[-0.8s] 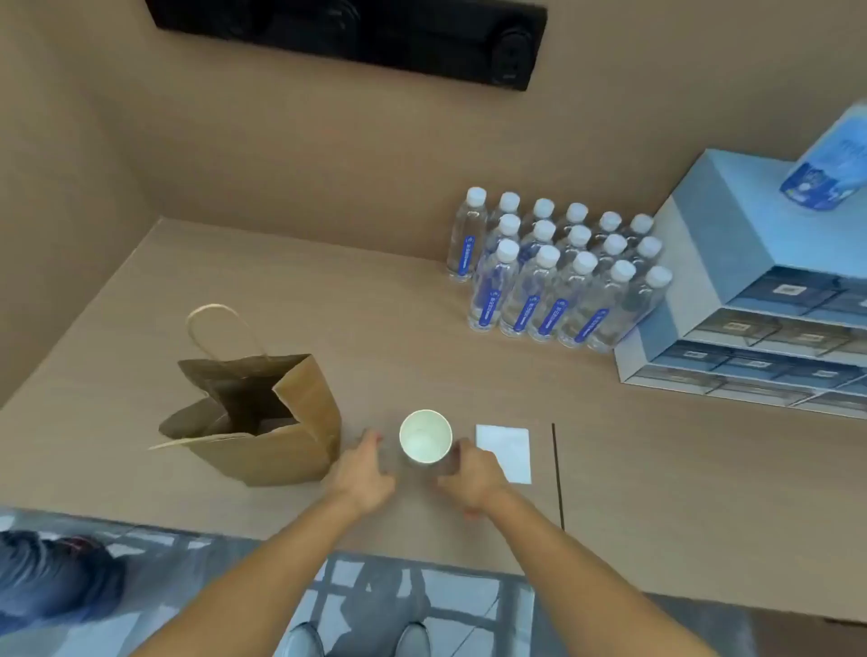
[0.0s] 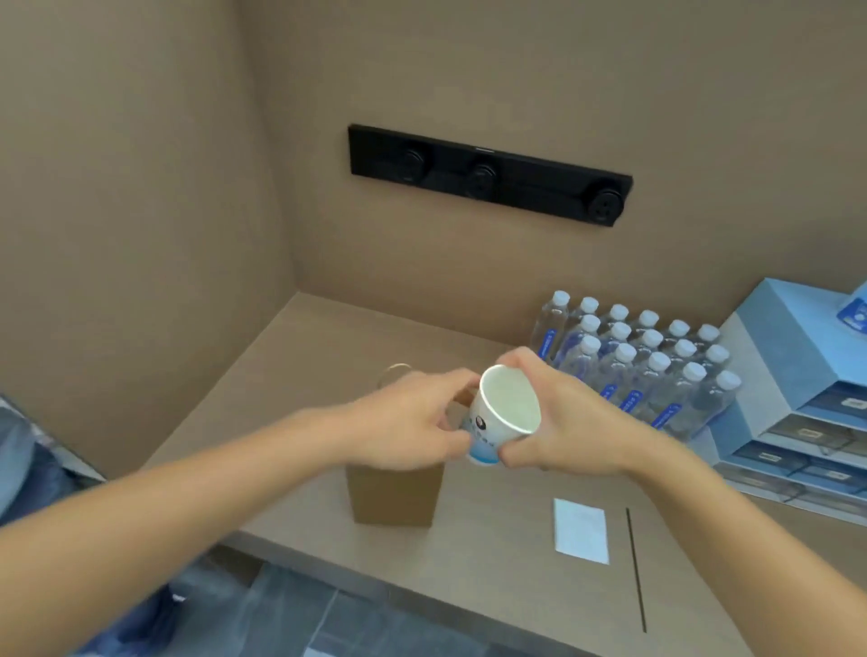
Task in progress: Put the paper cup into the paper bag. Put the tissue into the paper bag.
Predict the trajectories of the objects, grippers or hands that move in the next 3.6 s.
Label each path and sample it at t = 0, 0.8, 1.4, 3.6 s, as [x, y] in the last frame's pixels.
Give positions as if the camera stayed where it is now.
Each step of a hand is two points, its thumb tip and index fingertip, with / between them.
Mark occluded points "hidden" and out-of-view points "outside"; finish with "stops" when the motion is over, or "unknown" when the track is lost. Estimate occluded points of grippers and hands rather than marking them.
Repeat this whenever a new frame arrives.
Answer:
white paper cup: [501, 413] [394, 441] hidden [392, 486]
white tissue: [581, 530] [581, 530] [581, 530] [526, 503]
brown paper bag: [396, 477] [390, 478] [401, 470] [405, 447]
left hand: [463, 432]/[484, 397] [352, 476]/[335, 455] [352, 473]/[342, 459] [360, 479]/[335, 454]
right hand: [501, 455]/[495, 382] [386, 469]/[400, 417] [362, 470]/[372, 465] [521, 480]/[519, 481]

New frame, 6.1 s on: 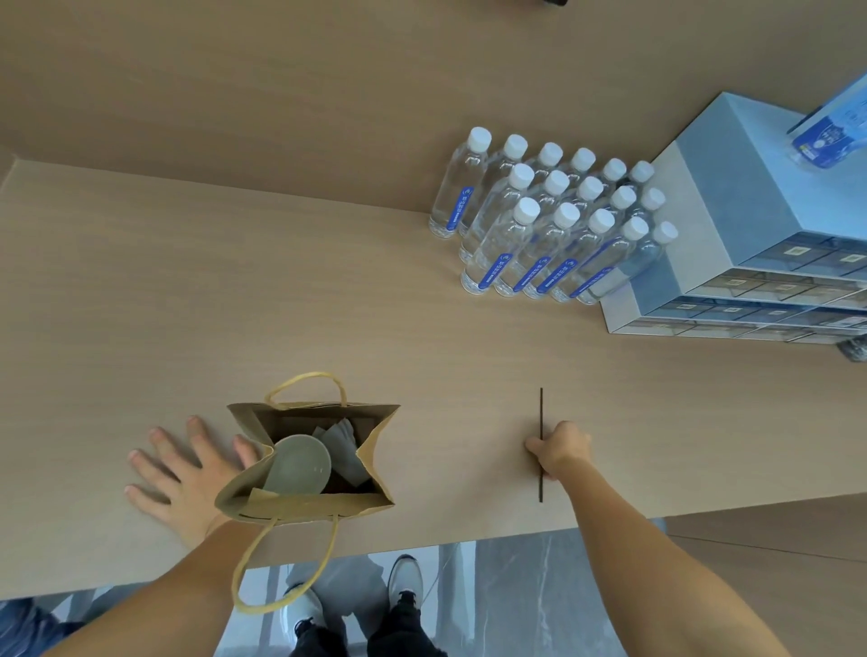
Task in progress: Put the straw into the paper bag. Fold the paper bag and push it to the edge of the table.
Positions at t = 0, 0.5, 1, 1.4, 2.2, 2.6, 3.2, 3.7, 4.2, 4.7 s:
thin dark straw: [540, 444] [461, 390] [308, 416] [313, 471] hidden hidden hidden hidden hidden hidden
brown paper bag: [312, 462] [312, 462] [312, 462] [312, 462] [302, 474] [318, 452] [321, 272] [307, 168] stops
right hand: [532, 439]/[546, 451] [450, 413]/[462, 425] [344, 432]/[362, 410] [417, 466]/[420, 470] [371, 442]/[383, 446] [343, 443]/[335, 407] [352, 267]/[360, 274] [353, 157]/[358, 156] [342, 164]/[348, 166] [351, 148]/[355, 147]

